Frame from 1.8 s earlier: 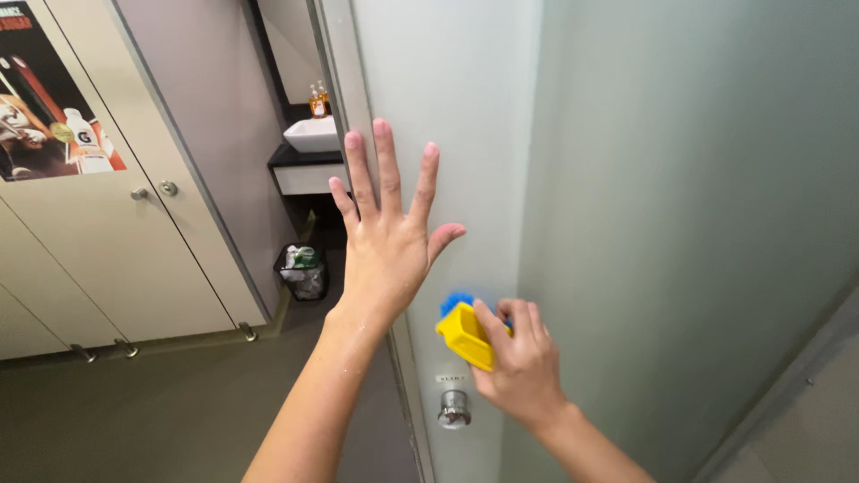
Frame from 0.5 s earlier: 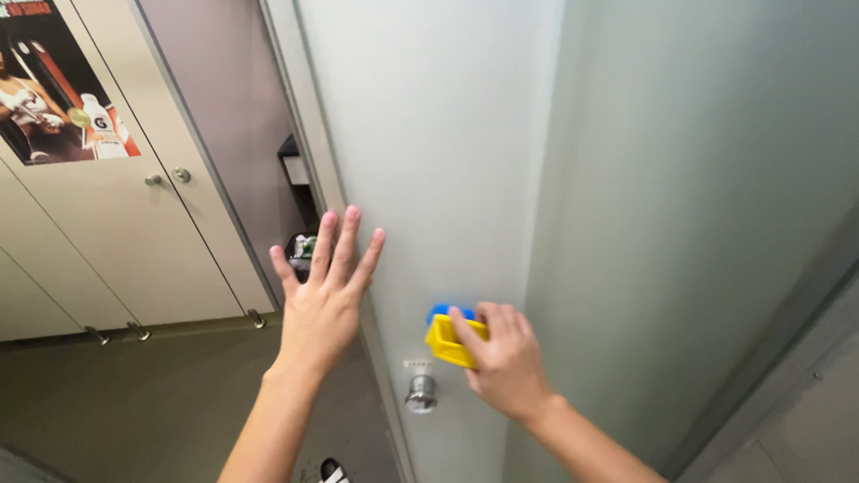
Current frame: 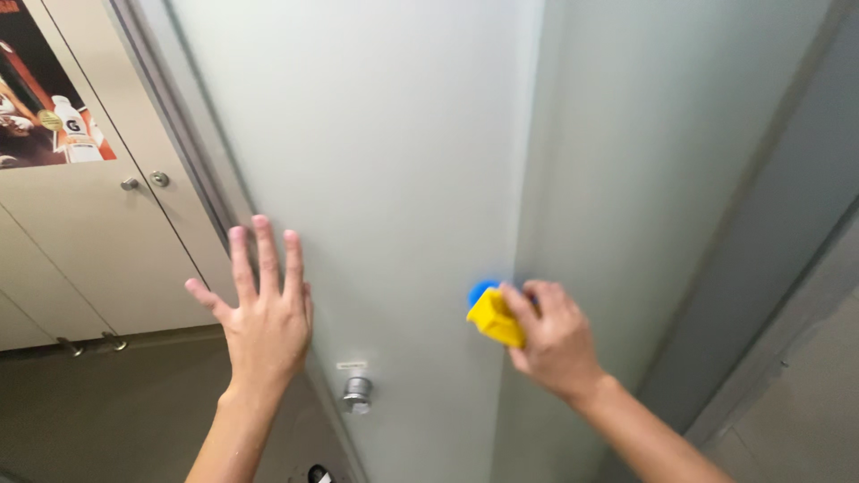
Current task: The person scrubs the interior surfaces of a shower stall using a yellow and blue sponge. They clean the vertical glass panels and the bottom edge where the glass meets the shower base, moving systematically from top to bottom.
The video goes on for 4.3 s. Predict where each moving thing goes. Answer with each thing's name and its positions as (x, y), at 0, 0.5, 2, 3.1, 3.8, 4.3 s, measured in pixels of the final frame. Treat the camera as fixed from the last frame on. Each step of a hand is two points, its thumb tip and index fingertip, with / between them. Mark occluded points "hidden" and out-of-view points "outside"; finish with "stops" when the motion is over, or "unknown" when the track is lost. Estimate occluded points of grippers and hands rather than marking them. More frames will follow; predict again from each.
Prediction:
yellow scrub brush with blue bristles: (495, 313) (581, 276) (638, 287) (686, 330) outside (826, 340)
frosted glass sliding door with metal knob: (470, 228) (414, 246) (407, 245) (439, 235) (537, 182) (533, 178)
left hand: (303, 285)/(290, 231) (476, 289)/(423, 206) (518, 300)/(450, 217) (570, 344)/(545, 257) (641, 330)/(672, 253) (640, 332)/(674, 258)
right hand: (515, 327)/(506, 275) (580, 301)/(601, 254) (615, 298)/(657, 271) (679, 338)/(717, 317) outside (783, 339)/(849, 346)

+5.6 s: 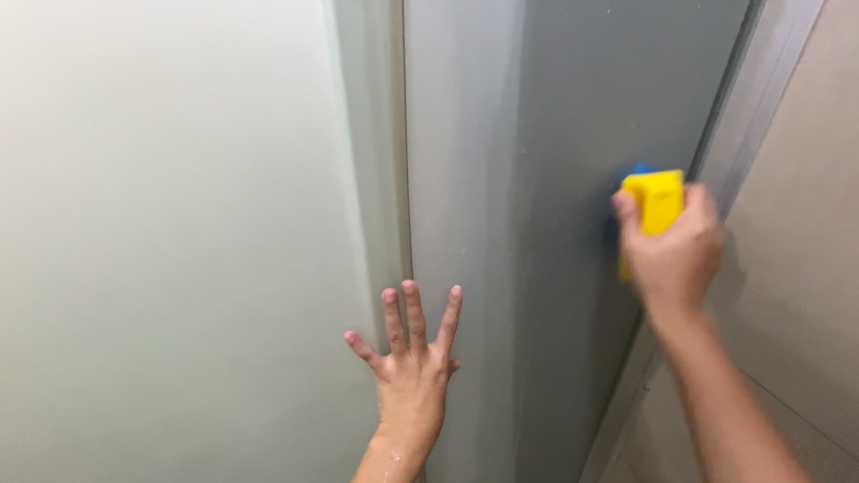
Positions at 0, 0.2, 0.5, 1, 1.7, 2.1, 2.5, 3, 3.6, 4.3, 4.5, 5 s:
yellow scrub brush with blue bristles: (651, 201) (545, 269) (530, 206) (523, 244) (515, 168) (468, 276) (493, 296) (489, 246) (567, 160) (506, 271) (570, 215) (628, 175)
left hand: (453, 360)/(458, 292) (449, 357)/(461, 296) (442, 309)/(442, 250) (456, 320)/(450, 255) (443, 336)/(441, 262) (441, 338)/(434, 264) (434, 335)/(420, 259) (427, 316)/(420, 252) (392, 242)/(406, 192) (402, 245)/(419, 189) (418, 249)/(424, 192) (425, 258)/(420, 190)
right hand: (608, 203)/(655, 212) (529, 262)/(579, 237) (499, 228)/(551, 198) (495, 260)/(544, 231) (494, 192)/(545, 153) (461, 288)/(489, 236) (475, 305)/(512, 262) (467, 257)/(510, 214) (526, 160)/(570, 159) (490, 279)/(533, 256) (540, 219)/(590, 204) (586, 178)/(638, 178)

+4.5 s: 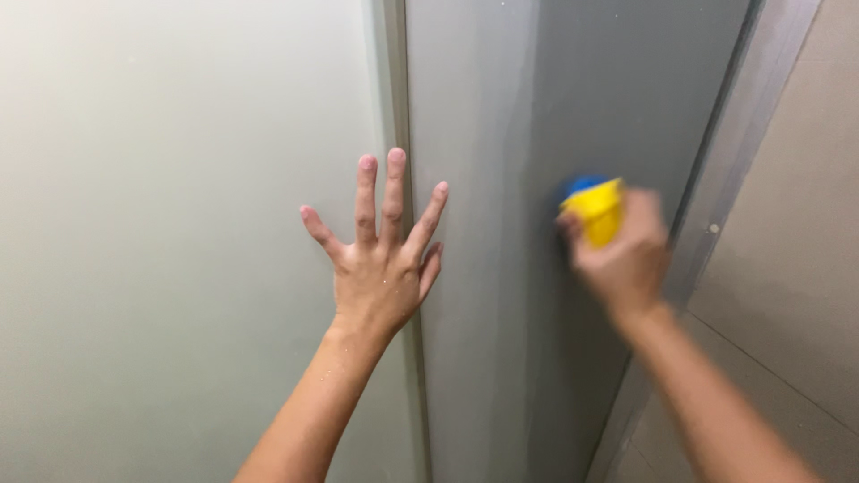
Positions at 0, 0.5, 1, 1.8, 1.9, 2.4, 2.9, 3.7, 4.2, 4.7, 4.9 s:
yellow scrub brush with blue bristles: (593, 208) (652, 168) (652, 126) (570, 66) (523, 118) (507, 171) (545, 124) (483, 189) (495, 214) (546, 208) (657, 101)
left hand: (438, 244)/(445, 185) (445, 253)/(441, 184) (451, 247)/(439, 187) (445, 249)/(439, 194) (447, 247)/(440, 192) (399, 202)/(418, 152) (412, 205)/(417, 151) (419, 204)/(421, 151) (396, 206)/(418, 160) (441, 213)/(441, 159) (453, 217)/(447, 156)
right hand: (562, 213)/(613, 197) (608, 171)/(662, 171) (600, 134)/(661, 123) (518, 106)/(580, 76) (493, 142)/(546, 96) (493, 165)/(541, 130) (520, 156)/(561, 127) (469, 195)/(506, 157) (488, 227)/(510, 187) (536, 222)/(571, 193) (613, 115)/(670, 109)

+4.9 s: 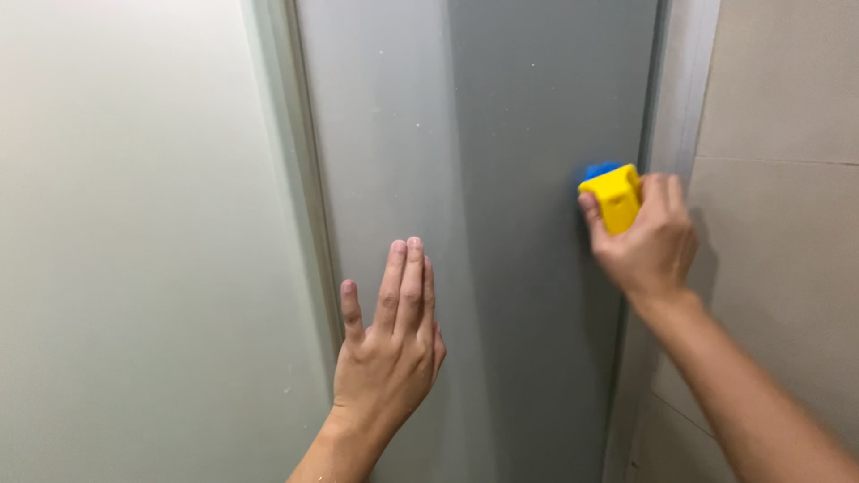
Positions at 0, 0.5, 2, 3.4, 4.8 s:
yellow scrub brush with blue bristles: (612, 195) (600, 201) (591, 338) (515, 377) (550, 420)
left hand: (429, 320)/(418, 260) (457, 335)/(433, 264) (469, 353)/(442, 284) (420, 402)/(435, 347) (435, 413)/(444, 358)
right hand: (574, 208)/(625, 200) (567, 215)/(619, 208) (567, 357)/(608, 345) (491, 385)/(532, 370) (538, 434)/(573, 412)

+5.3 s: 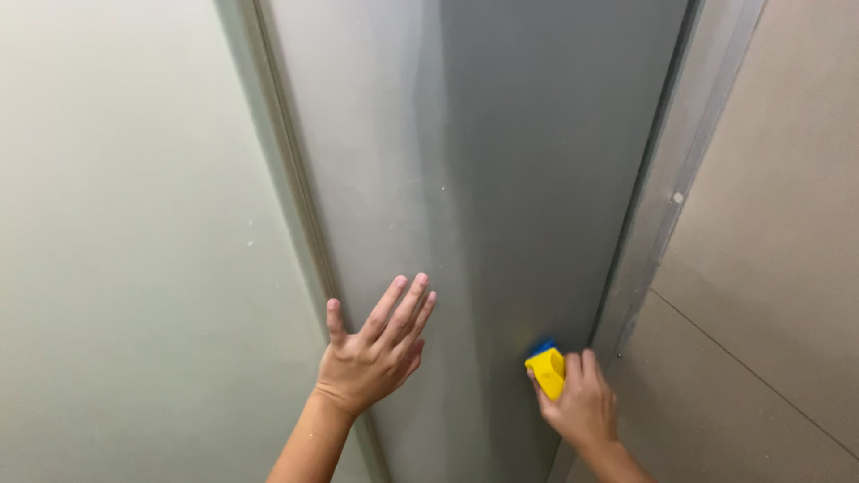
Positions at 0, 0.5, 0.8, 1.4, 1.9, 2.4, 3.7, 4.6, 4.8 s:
yellow scrub brush with blue bristles: (545, 369) (558, 372) (578, 327) (523, 346) (480, 378) (487, 383) (494, 316) (457, 338) (464, 411)
left hand: (418, 336)/(429, 292) (419, 337)/(433, 295) (418, 332)/(433, 293) (416, 339)/(432, 298) (421, 346)/(438, 306) (418, 343)/(436, 306) (414, 360)/(433, 317) (402, 354)/(437, 330) (410, 351)/(432, 320)
right hand: (534, 369)/(573, 352) (541, 370)/(578, 375) (559, 322)/(589, 330) (500, 349)/(532, 346) (460, 377)/(495, 365) (467, 384)/(498, 368) (475, 321)/(503, 320) (442, 357)/(466, 343) (442, 406)/(474, 386)

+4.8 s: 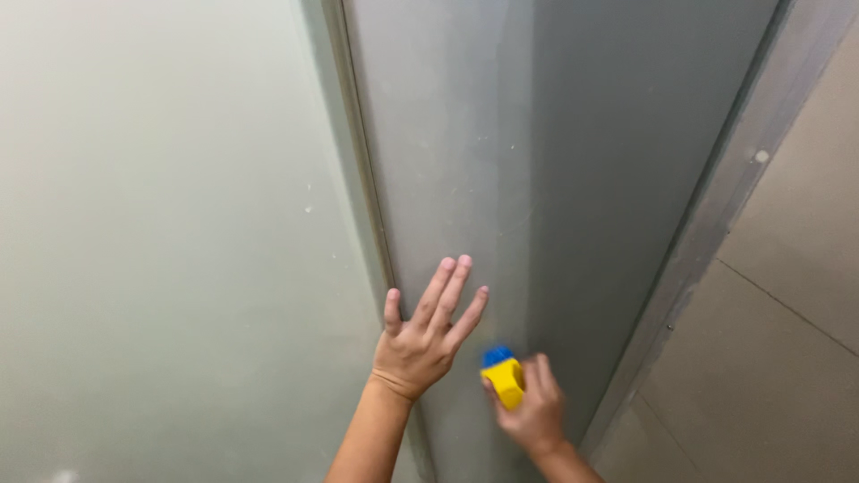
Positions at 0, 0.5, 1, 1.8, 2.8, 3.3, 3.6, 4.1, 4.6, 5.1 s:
yellow scrub brush with blue bristles: (503, 377) (560, 367) (565, 352) (560, 306) (547, 349) (539, 357) (535, 388) (532, 393) (538, 371) (547, 389)
left hand: (456, 313)/(480, 283) (462, 312)/(490, 279) (462, 308)/(496, 276) (466, 308)/(499, 275) (485, 373)/(522, 328) (486, 374)/(516, 329) (487, 376)/(519, 331) (487, 376)/(521, 331) stops
right hand: (480, 371)/(515, 353) (538, 353)/(571, 358) (539, 338)/(572, 341) (542, 313)/(573, 311) (530, 355)/(556, 357) (525, 363)/(549, 365) (516, 387)/(541, 387) (514, 388)/(538, 392) (525, 375)/(548, 373) (534, 388)/(555, 386)

